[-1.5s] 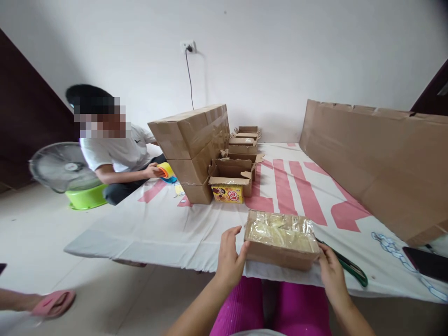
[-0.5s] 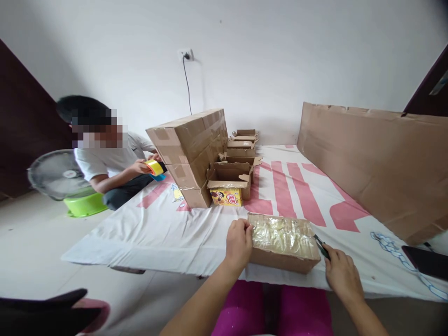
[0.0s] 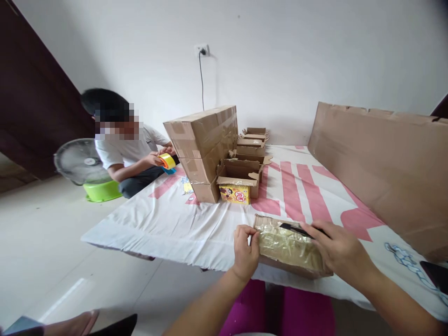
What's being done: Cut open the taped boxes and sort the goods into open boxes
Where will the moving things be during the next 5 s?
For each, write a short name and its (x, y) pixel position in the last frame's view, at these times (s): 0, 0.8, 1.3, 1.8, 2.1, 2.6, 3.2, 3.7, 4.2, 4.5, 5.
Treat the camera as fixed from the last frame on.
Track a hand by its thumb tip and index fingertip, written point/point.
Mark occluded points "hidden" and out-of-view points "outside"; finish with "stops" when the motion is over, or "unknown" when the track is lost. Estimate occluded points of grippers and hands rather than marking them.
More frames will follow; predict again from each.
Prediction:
small brown taped cardboard box: (288, 248) (293, 257) (293, 257) (293, 256) (293, 256) (294, 256) (295, 258) (297, 265) (304, 263) stops
green utility knife: (311, 234) (285, 234) (295, 232) (299, 233) (299, 230) (299, 228) (304, 232) (340, 251) (342, 258) (342, 236) (364, 286)
left hand: (255, 232)/(256, 236) (259, 240)/(256, 238) (264, 239)/(257, 234) (264, 237)/(257, 232) (263, 237)/(257, 231) (264, 238)/(258, 232) (264, 240)/(261, 234) (265, 241)/(261, 234) (268, 262)/(264, 261) (262, 280)/(269, 290) (262, 285)/(274, 290)
right hand: (320, 235)/(303, 224) (275, 242)/(274, 237) (286, 234)/(279, 218) (287, 230)/(274, 223) (287, 229)/(274, 224) (286, 229)/(276, 227) (292, 233)/(279, 231) (316, 255)/(301, 253) (327, 255)/(309, 242) (331, 233)/(323, 218) (334, 257)/(332, 252)

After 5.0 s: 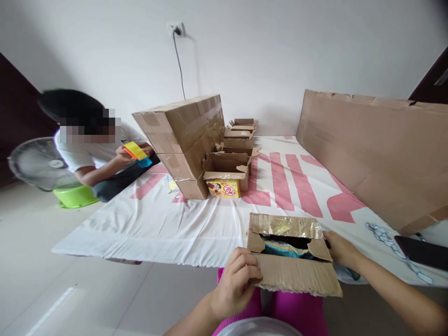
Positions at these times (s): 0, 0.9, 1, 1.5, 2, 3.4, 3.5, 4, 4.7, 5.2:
small brown taped cardboard box: (288, 251) (287, 251) (289, 254) (285, 250) (283, 249) (282, 244) (284, 239) (285, 238) (296, 240) (261, 231)
green utility knife: (346, 266) hidden hidden hidden hidden hidden (341, 255) stops
left hand: (252, 277)/(263, 281) (267, 265)/(266, 242) (269, 260)/(268, 243) (253, 228)/(254, 221) (252, 228)/(249, 219) (249, 217)/(252, 212) (244, 210)/(241, 202) (274, 268)/(278, 253) (261, 256)/(249, 230) (238, 233)/(238, 236)
right hand: (321, 242)/(318, 236) (274, 212)/(274, 219) (273, 215)/(271, 220) (267, 219)/(257, 221) (266, 217)/(261, 220) (290, 208)/(289, 215) (293, 205)/(291, 207) (294, 213)/(290, 213) (315, 227)/(307, 219) (323, 224)/(316, 220)

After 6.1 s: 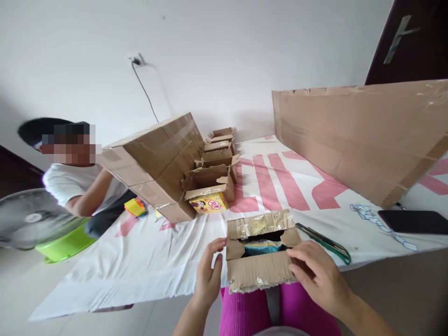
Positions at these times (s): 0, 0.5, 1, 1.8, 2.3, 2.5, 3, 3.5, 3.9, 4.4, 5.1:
small brown taped cardboard box: (260, 250) (262, 245) (265, 243) (262, 250) (260, 251) (260, 251) (256, 247) (258, 242) (256, 236) (258, 238) (256, 254)
left hand: (221, 254)/(227, 246) (244, 262)/(254, 252) (253, 265)/(241, 265) (246, 249)/(244, 221) (247, 254)/(247, 218) (240, 250)/(247, 217) (212, 242)/(222, 227) (241, 253)/(230, 218) (243, 272)/(234, 218) (241, 268)/(237, 222) (238, 289)/(236, 243)
right hand: (294, 261)/(288, 252) (285, 258)/(286, 234) (293, 258)/(288, 244) (288, 262)/(286, 246) (278, 247)/(284, 231) (282, 249)/(290, 239) (279, 248)/(285, 218) (277, 234)/(282, 215) (280, 238)/(276, 205) (282, 253)/(281, 213) (287, 261)/(283, 241)

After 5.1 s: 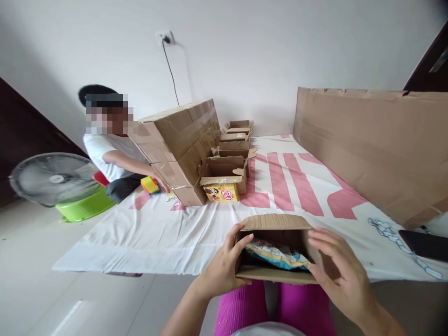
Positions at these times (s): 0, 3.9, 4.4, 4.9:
small brown taped cardboard box: (277, 250) (212, 208) stops
blue and white snack packet: (276, 255) (286, 275) (285, 279) (284, 284)
left hand: (248, 280)/(253, 236) (255, 269)/(255, 239) (266, 297)/(264, 258) (268, 295)/(273, 261)
right hand: (308, 263)/(306, 242) (289, 285)/(278, 261) unknown

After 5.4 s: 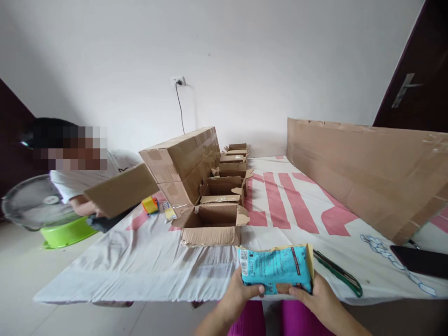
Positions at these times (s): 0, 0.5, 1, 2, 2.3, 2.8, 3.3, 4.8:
small brown taped cardboard box: (212, 225) (212, 225) (212, 225) (212, 225) (212, 225) (212, 225) (212, 225) (217, 217)
blue and white snack packet: (275, 269) (268, 189) (277, 194) (267, 284) (236, 257) (213, 258) (215, 250) (222, 241)
left hand: (266, 288)/(265, 270) (259, 198)/(252, 190) unknown
right hand: (289, 284)/(285, 267) (283, 200)/(284, 197) (288, 202)/(288, 200) (290, 266)/(289, 249) (278, 267)/(277, 264) (278, 269)/(277, 270) (278, 270)/(277, 272) (275, 271)/(274, 275)

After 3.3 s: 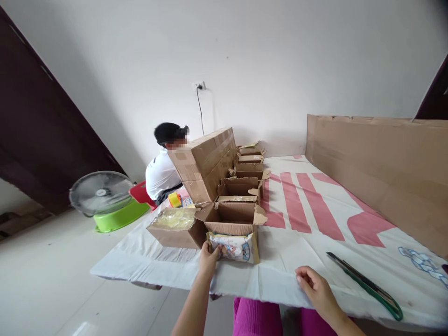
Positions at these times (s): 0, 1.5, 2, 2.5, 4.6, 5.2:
small brown taped cardboard box: (231, 219) (235, 215) (241, 211) (240, 202) stops
blue and white snack packet: (232, 247) (240, 240) (245, 234) (242, 223) (239, 219) (239, 219)
small brown taped cardboard box: (177, 228) (177, 228) (177, 228) (177, 228) (181, 229) (219, 258)
left hand: (220, 243)/(213, 240) (246, 250)/(240, 243) (249, 244)/(244, 236) (248, 231)/(241, 225) (172, 219)/(160, 215) (203, 245)/(194, 233)

